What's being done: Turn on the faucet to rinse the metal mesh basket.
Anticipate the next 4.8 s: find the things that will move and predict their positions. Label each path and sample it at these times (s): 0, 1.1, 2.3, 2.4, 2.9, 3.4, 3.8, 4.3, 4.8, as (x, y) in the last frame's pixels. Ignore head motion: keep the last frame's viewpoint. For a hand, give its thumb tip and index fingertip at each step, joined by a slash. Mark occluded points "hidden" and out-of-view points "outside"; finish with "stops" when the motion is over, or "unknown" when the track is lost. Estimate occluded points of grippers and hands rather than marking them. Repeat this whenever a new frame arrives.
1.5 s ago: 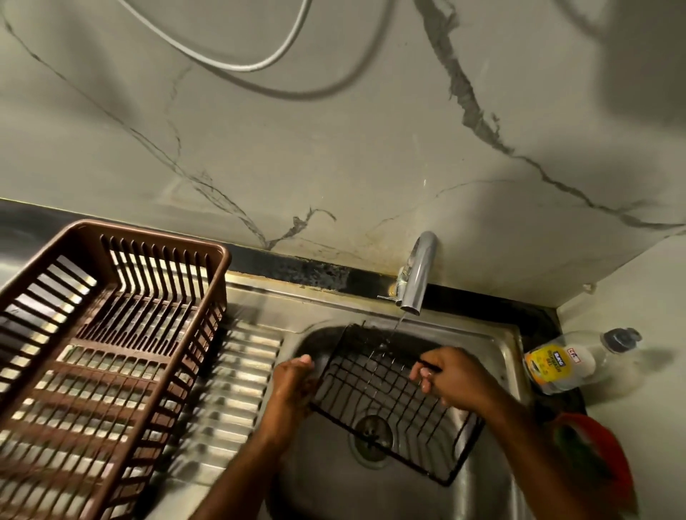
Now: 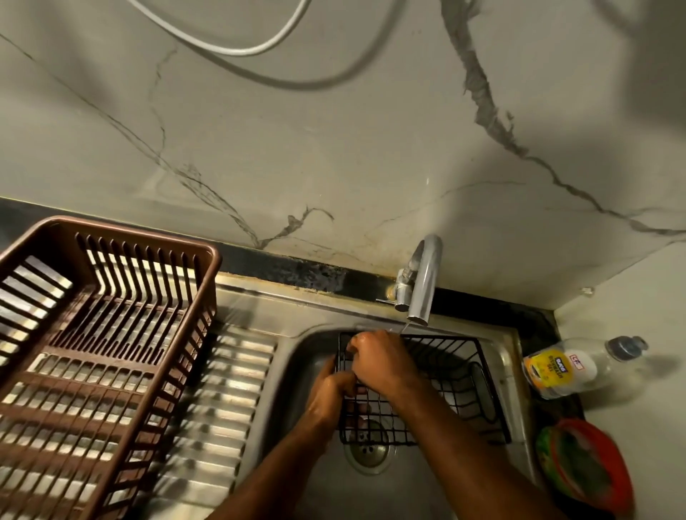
black wire mesh basket: (422, 388) (394, 400) (390, 392) (398, 400) (387, 403) (382, 423) (400, 415) (401, 406) (394, 414)
chrome faucet handle: (396, 301) (396, 301) (396, 301) (396, 301) (396, 301) (396, 301) (390, 300) (418, 301) hidden
left hand: (358, 390)/(347, 356) (335, 398)/(321, 355) (329, 395)/(326, 348) (336, 396)/(329, 349) (337, 409)/(332, 377) (321, 422)/(321, 386) (336, 399)/(342, 380) (336, 395)/(337, 368) (330, 413)/(333, 383)
right hand: (357, 353)/(347, 350) (415, 373)/(409, 356) (380, 405)/(379, 424) (365, 391)/(358, 412) (398, 394)/(392, 376) (421, 329)/(422, 319) (371, 306)/(372, 302) (414, 297)/(416, 291) (463, 393)/(477, 381)

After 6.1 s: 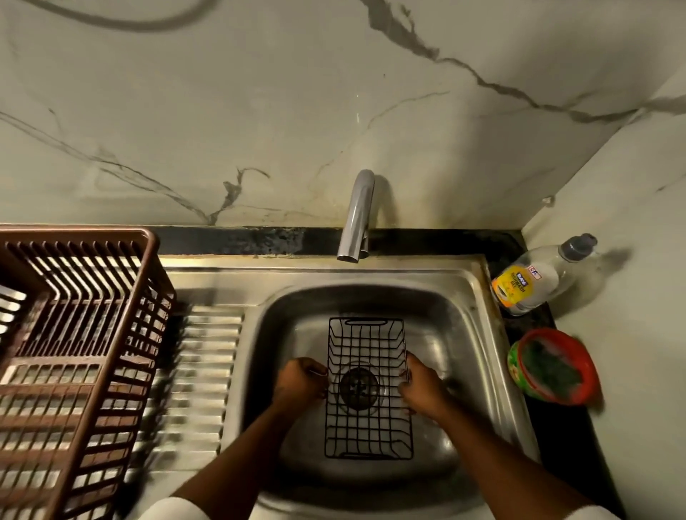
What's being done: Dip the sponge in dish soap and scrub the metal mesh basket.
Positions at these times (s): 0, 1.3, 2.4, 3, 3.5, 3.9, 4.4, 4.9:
green sponge: (551, 370) (537, 358) (547, 350) (540, 357) (536, 362) (532, 366) (539, 355) (533, 354)
left hand: (323, 382)/(324, 378) (392, 386)/(393, 394) (376, 385)/(361, 368) (369, 383)/(361, 370) (365, 383)/(361, 378) (362, 385)/(362, 386) (363, 385)/(363, 384) (371, 384)/(372, 384)
right hand: (401, 387)/(402, 348) (532, 358)/(546, 353) (548, 364)/(564, 365) (538, 359)/(537, 338) (527, 355)/(530, 342) (529, 362)/(530, 348) (528, 360)/(549, 345) (529, 362)/(538, 340)

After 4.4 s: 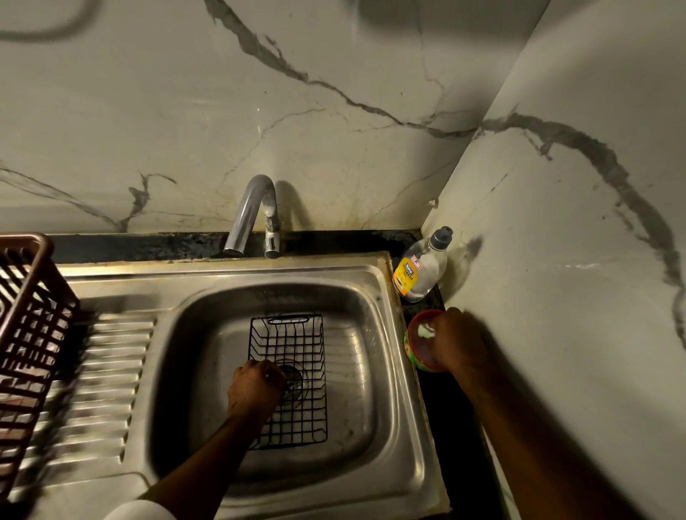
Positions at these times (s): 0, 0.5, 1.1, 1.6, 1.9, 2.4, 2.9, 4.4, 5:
black wire mesh basket: (288, 380) (288, 380) (288, 380) (287, 378) (279, 376) (288, 363) (271, 351) (263, 345) (258, 351)
green sponge: (426, 332) (421, 332) (429, 323) (379, 336) (364, 348) (316, 295) (264, 354) (255, 285) (300, 263)
left hand: (282, 378)/(281, 377) (288, 376)/(290, 377) (315, 385)/(310, 383) (335, 400)/(317, 384) (322, 391)/(322, 380) (277, 369)/(290, 357) (245, 342)/(264, 342) (218, 358)/(216, 343) (227, 348)/(236, 356)
right hand: (414, 337)/(434, 323) (416, 339)/(425, 320) (434, 323)/(439, 308) (395, 332)/(387, 322) (368, 351)/(371, 334) (314, 306)/(316, 279) (282, 372)/(260, 364) (271, 300)/(255, 283) (308, 269)/(302, 246)

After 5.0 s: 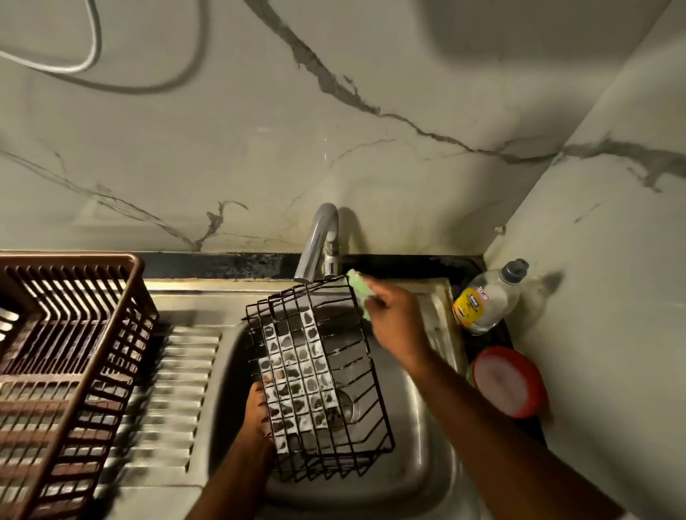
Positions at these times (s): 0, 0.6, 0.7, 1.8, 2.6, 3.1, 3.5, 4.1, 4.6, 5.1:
black wire mesh basket: (317, 377) (313, 383) (312, 384) (312, 379) (322, 358) (320, 366) (321, 388) (328, 386) stops
green sponge: (361, 291) (381, 339) (363, 292) (362, 407) (349, 419) (380, 372) (389, 399) (372, 333) (370, 348) (343, 362)
right hand: (370, 298)/(364, 273) (394, 368)/(382, 337) (376, 316)/(371, 286) (380, 436)/(366, 401) (349, 457)/(345, 421) (380, 412)/(373, 379) (405, 407)/(389, 374) (382, 337)/(376, 321) (388, 365)/(373, 342) (355, 385)/(338, 364)

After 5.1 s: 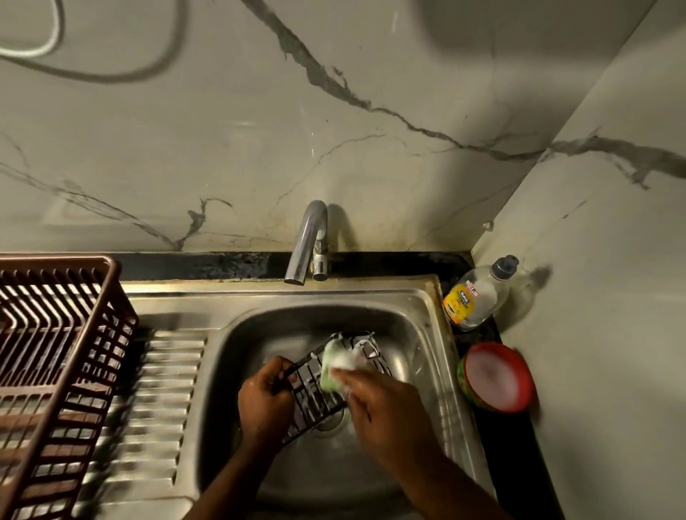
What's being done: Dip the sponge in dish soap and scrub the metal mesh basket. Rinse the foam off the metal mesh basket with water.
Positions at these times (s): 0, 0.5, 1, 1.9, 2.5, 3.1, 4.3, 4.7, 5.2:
black wire mesh basket: (319, 388) (334, 393) (322, 395) (326, 400) (335, 399) (304, 433) (300, 375) (309, 371) (312, 373)
green sponge: (338, 365) (344, 353) (348, 324) (502, 366) (480, 375) (494, 375) stops
left hand: (287, 384)/(292, 379) (319, 387)/(326, 385) (306, 369)/(314, 377) (304, 372)/(316, 376) (317, 367)/(329, 372) (308, 386)/(319, 385) (269, 335)/(252, 353) (278, 326)/(268, 356) (287, 327)/(271, 349)
right hand: (350, 387)/(331, 365) (347, 387)/(334, 368) (351, 355)/(347, 328) (519, 387)/(520, 359) (472, 376)/(481, 375) (318, 382)/(313, 351) (328, 320)/(328, 326) (329, 268)/(331, 262) (311, 266)/(313, 264)

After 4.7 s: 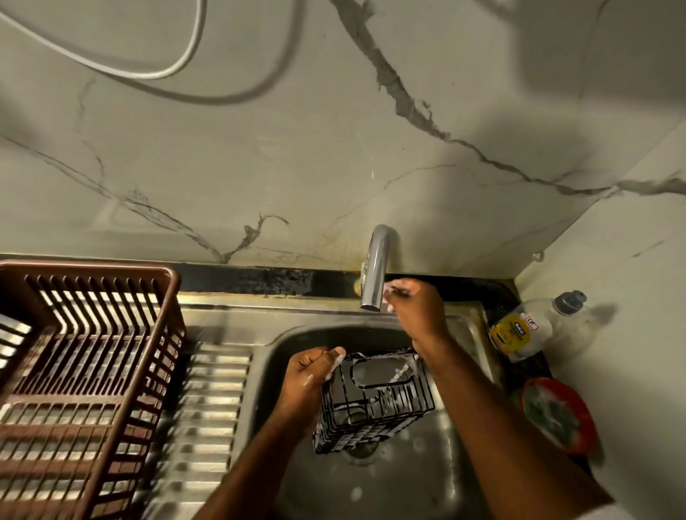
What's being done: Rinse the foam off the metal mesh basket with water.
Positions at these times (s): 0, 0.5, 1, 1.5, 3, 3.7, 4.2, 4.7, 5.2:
black wire mesh basket: (372, 399) (374, 401) (364, 403) (374, 398) (361, 415) (355, 412) stops
chrome faucet handle: (384, 293) (364, 290) (356, 294) stops
left hand: (344, 351)/(326, 379) (348, 351)/(331, 372) (338, 353)/(326, 374) (343, 347)/(340, 369) (328, 359)/(318, 383) (330, 355)/(321, 377) (333, 353)/(324, 374) stops
right hand: (386, 292)/(386, 286) (361, 288)/(363, 286) (348, 322)/(351, 315) (358, 334)/(354, 328) (349, 310)/(344, 308) (362, 293)/(352, 293) (340, 321)/(346, 305) (353, 299)/(352, 299) (360, 309)/(357, 295)

